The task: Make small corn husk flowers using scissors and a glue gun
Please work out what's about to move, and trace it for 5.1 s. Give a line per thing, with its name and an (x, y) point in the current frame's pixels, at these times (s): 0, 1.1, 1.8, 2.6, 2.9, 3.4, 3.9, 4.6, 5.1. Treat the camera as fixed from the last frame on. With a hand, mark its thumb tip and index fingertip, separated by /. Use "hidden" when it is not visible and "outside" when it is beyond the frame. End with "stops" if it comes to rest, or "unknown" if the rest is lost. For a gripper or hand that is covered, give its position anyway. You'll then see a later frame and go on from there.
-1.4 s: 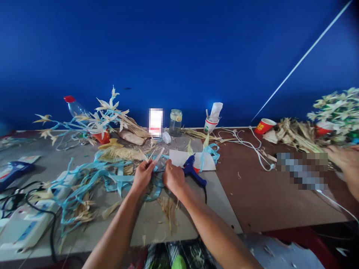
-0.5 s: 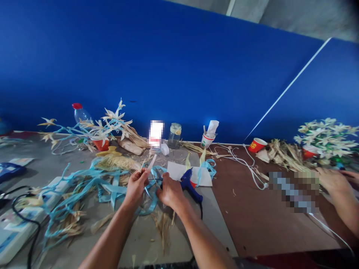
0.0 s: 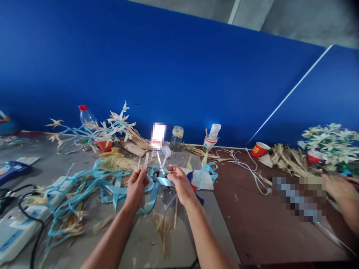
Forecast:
black-handled scissors: (164, 171) (170, 166) (159, 166) (161, 167) (168, 168) (162, 176) (174, 166) (171, 168) (168, 171)
small corn husk flower in progress: (144, 164) (142, 164) (147, 167) (149, 169) (153, 170) (150, 165) (161, 173) (161, 175) (154, 168)
left hand: (147, 169)/(144, 175) (142, 169)/(148, 168) (148, 169)/(148, 174) (150, 171)/(150, 178) (153, 172)/(154, 175) (152, 171)/(151, 176) (162, 177)/(159, 183) (165, 179)/(161, 182) (158, 173)/(154, 175)
right hand: (168, 175)/(168, 170) (174, 170)/(176, 162) (168, 171)/(169, 166) (162, 175)/(168, 162) (164, 171)/(170, 162) (155, 182)/(156, 172) (166, 171)/(170, 160) (166, 171)/(168, 164) (162, 175)/(164, 166)

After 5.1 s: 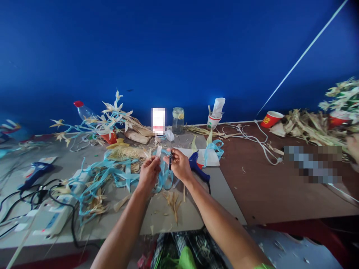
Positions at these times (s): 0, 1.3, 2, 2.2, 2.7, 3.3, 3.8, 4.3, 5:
black-handled scissors: (171, 155) (176, 150) (170, 162) (168, 162) (167, 164) stops
small corn husk flower in progress: (157, 153) (163, 158) (152, 158) (150, 157) (149, 157) (146, 157) stops
left hand: (161, 158)/(158, 160) (162, 158)/(159, 161) (148, 154)/(147, 160) (145, 154)/(145, 159) (145, 154)/(146, 159) (143, 154)/(145, 159) stops
right hand: (165, 158)/(166, 150) (171, 153)/(173, 146) (165, 167)/(164, 161) (165, 171)/(165, 168) unknown

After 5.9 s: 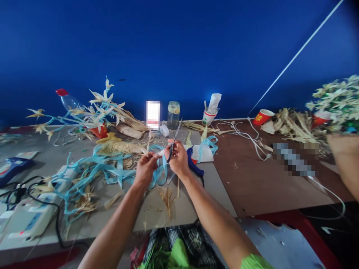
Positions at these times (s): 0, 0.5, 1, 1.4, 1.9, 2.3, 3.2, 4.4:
black-handled scissors: (173, 144) (169, 148) (155, 157) (155, 157) (155, 157) (158, 157) (163, 155) hidden
small corn husk flower in progress: (158, 154) (153, 151) (148, 150) (150, 150) (149, 149) (149, 149) (144, 149) (150, 150)
left hand: (159, 155)/(155, 157) (156, 154)/(153, 157) (152, 153)/(150, 155) (154, 153)/(152, 155) (154, 153)/(151, 155) (153, 153)/(150, 155) (150, 151)/(148, 154) (153, 153)/(152, 157)
right hand: (162, 150)/(167, 141) (161, 154)/(163, 145) (151, 164)/(153, 157) (150, 164)/(153, 156) (150, 163)/(152, 157) (154, 160)/(153, 158) (160, 160)/(167, 148) (159, 161)/(160, 162)

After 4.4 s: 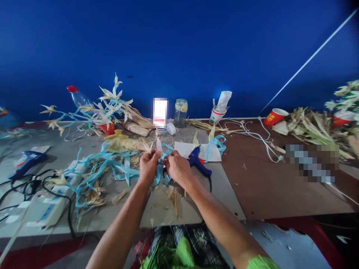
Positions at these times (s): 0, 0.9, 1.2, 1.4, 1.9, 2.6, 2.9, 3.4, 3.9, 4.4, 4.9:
left hand: (161, 151)/(159, 155) (168, 153)/(164, 157) (167, 154)/(164, 159) (168, 155)/(163, 161) (168, 157)/(165, 160) (165, 153)/(162, 157) (165, 152)/(162, 158) (167, 154)/(163, 159) (166, 153)/(163, 160) (166, 154)/(165, 155) (166, 153)/(165, 154)
right hand: (166, 159)/(166, 160) (166, 153)/(165, 157) (166, 153)/(165, 156) (166, 153)/(165, 157) (171, 149)/(171, 153) (173, 146)/(173, 151) (173, 146)/(173, 151) (172, 146)/(173, 151) (172, 147)/(172, 152) (171, 148)/(171, 153) (169, 149)/(169, 154)

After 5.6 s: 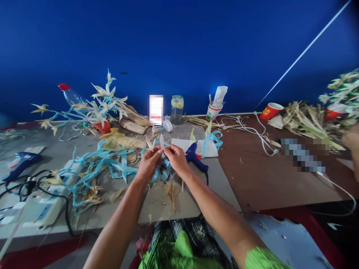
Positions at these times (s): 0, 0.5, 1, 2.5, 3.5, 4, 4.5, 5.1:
small corn husk flower in progress: (157, 146) (157, 147) (159, 146) (166, 148) (166, 147) (166, 149) (159, 145) (153, 143)
left hand: (164, 150)/(162, 150) (163, 150)/(161, 154) (162, 152)/(167, 148) (165, 154)/(162, 154) (166, 154)/(164, 153) (165, 154)/(163, 154) (159, 151)/(155, 152) (154, 149)/(151, 149)
right hand: (163, 148)/(163, 153) (164, 147)/(164, 151) (170, 143)/(171, 148) (170, 143)/(170, 146) (168, 147)/(168, 147) (168, 147)/(169, 150) (173, 143)/(172, 144) (176, 145)/(171, 145)

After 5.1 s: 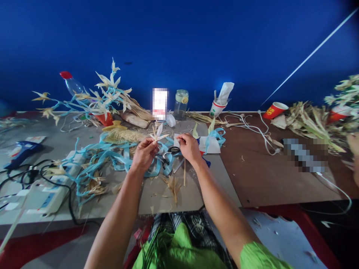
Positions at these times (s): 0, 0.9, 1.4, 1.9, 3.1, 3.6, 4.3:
blue hot glue gun: (203, 156) (193, 151) (200, 145) (199, 140) (186, 148) stops
right hand: (180, 140)/(174, 140) (196, 159)/(199, 151) (203, 152)/(202, 146) (191, 147)/(185, 137) (177, 155)/(178, 157) unknown

